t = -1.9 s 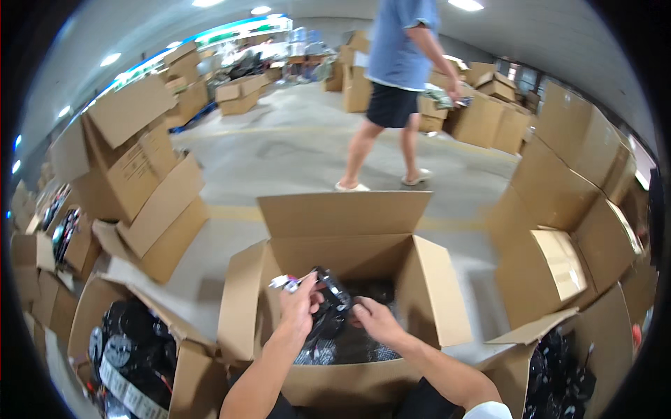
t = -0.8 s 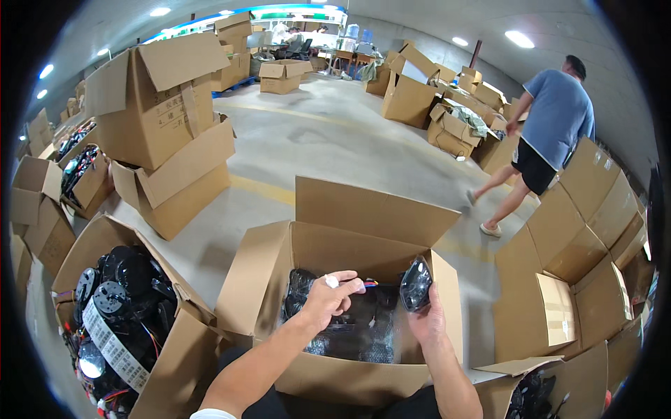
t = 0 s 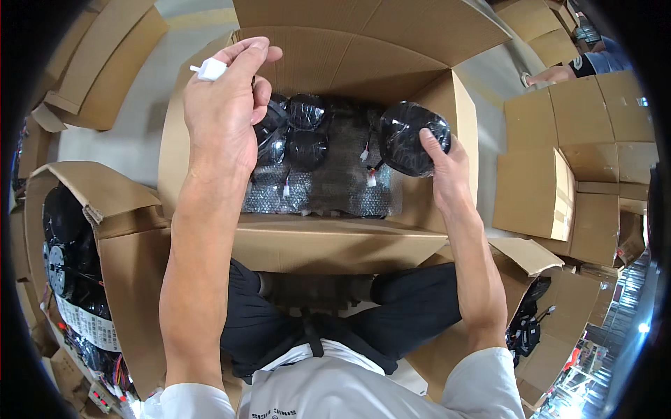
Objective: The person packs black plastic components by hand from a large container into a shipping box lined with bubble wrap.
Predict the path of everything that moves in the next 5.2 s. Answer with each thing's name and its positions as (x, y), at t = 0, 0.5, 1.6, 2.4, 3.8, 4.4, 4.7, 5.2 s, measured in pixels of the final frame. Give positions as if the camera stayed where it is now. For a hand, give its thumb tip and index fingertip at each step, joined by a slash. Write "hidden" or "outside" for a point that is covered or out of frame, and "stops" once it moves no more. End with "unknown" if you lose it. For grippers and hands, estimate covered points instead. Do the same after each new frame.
black plastic component with wire: (412, 138) (341, 145) hidden hidden hidden hidden hidden hidden
black plastic component with wire: hidden hidden (339, 167) (381, 95) (399, 150) (371, 157) (375, 159) (377, 163)
small white connector: (210, 70) (209, 81) (362, 138) hidden hidden hidden hidden hidden
left hand: (263, 44)/(265, 48) (266, 38)/(271, 38) (425, 130)/(439, 144) (407, 126)/(403, 116) (376, 89)/(363, 93) (346, 80)/(338, 77) (348, 85)/(337, 84) (360, 89)/(349, 89)
right hand: (423, 132)/(423, 129) (358, 137)/(358, 136) (425, 150)/(366, 149) (380, 183)/(426, 130) (398, 142)/(408, 144) (379, 156)/(385, 156) (381, 167)/(390, 153) (327, 166)/(331, 138)

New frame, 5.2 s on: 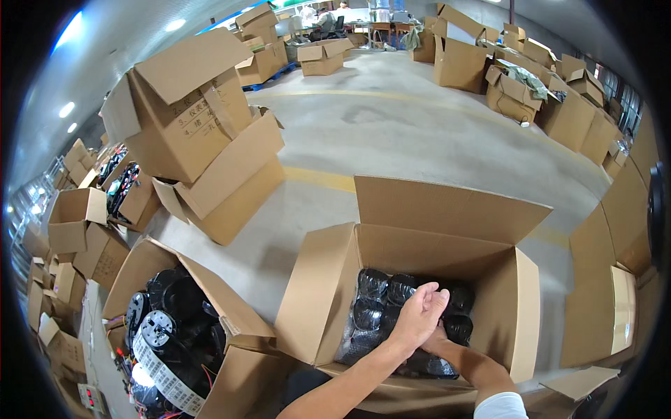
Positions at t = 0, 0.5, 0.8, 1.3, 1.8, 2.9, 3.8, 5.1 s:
black plastic component with wire: hidden hidden hidden hidden hidden hidden (489, 370) (482, 317)
black plastic component with wire: hidden hidden hidden hidden hidden hidden (451, 367) (384, 313)
left hand: (442, 291)/(435, 286) (446, 297)/(433, 288) (456, 312)/(451, 306) (401, 285)/(396, 283) (372, 297)/(369, 294) (414, 346)/(409, 339) (439, 307)/(468, 313) (371, 292)/(378, 286)
right hand: (412, 334)/(417, 311) (410, 326)/(413, 300) (457, 351)/(464, 334) unknown

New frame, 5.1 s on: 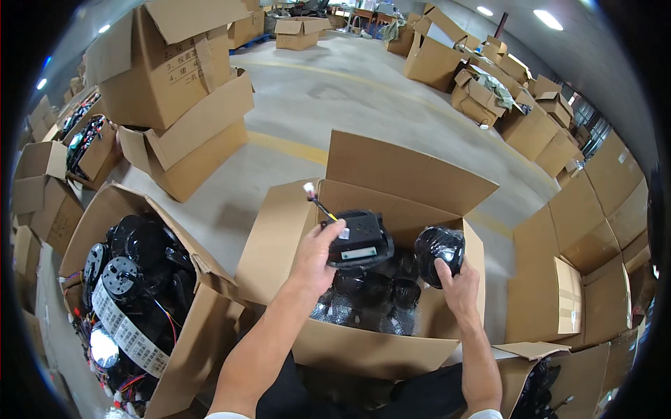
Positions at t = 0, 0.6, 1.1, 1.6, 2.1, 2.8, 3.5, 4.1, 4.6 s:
black plastic component with wire: (439, 255) (347, 309) (314, 320) (355, 300) stops
black plastic component with wire: (356, 240) (322, 221) (313, 221) (348, 237) (357, 311) (348, 313) stops
left hand: (344, 223)/(347, 222) (294, 205)/(298, 204) (304, 214)/(307, 213) (329, 216)/(339, 220) (336, 214)/(329, 220) (315, 217)/(311, 219) (315, 208)/(305, 212) (343, 240)/(327, 236) (311, 218)/(308, 217)
right hand: (435, 263)/(445, 257) (342, 302)/(352, 300) (316, 315)/(329, 321) (369, 259)/(363, 221) (352, 308)/(355, 309) (359, 286)/(366, 281) outside (546, 411)/(551, 413) (544, 404)/(540, 404)

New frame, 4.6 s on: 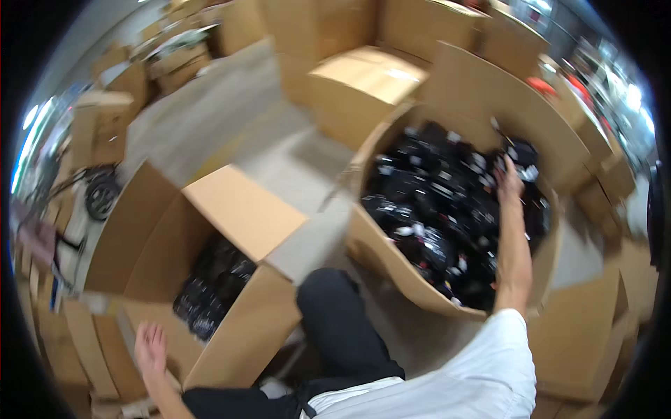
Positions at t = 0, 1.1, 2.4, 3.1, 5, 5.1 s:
black plastic component with wire: hidden (479, 124) (151, 298) (165, 292) (245, 309) (245, 309)
black plastic component with wire: (520, 156) (471, 107) (124, 310) (149, 315) (151, 319) (145, 323)
left hand: (139, 325)/(147, 320) (185, 276)/(195, 270) (179, 290)/(185, 285) (150, 302)/(157, 293) (158, 307)/(168, 302) (157, 306)/(169, 300)
right hand: (506, 156)/(504, 158) (501, 123)/(496, 113) (183, 301)/(169, 272) (172, 254)/(182, 261) (188, 295)/(167, 280) (186, 300)/(168, 288)

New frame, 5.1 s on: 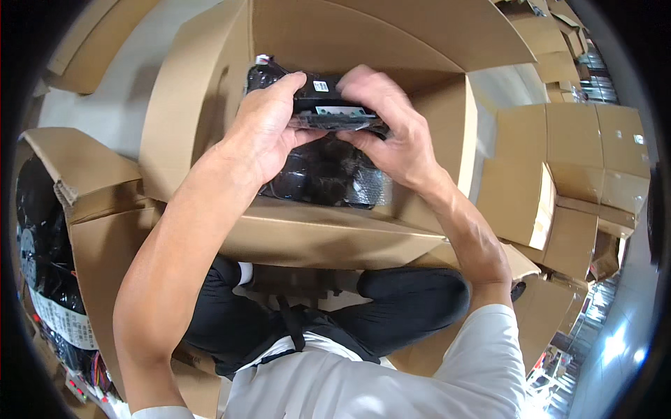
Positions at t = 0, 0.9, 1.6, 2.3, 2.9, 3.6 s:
black plastic component with wire: (330, 107) (373, 193) stops
left hand: (301, 67)/(314, 83) (319, 68)/(302, 99) (326, 67)/(335, 109) (294, 74)/(308, 81) (99, 405)/(92, 407) outside
right hand: (348, 130)/(360, 87) (378, 179)/(376, 178) (386, 209)/(385, 176) (384, 242)/(382, 212) (398, 246)/(404, 228) (392, 235)/(397, 214)

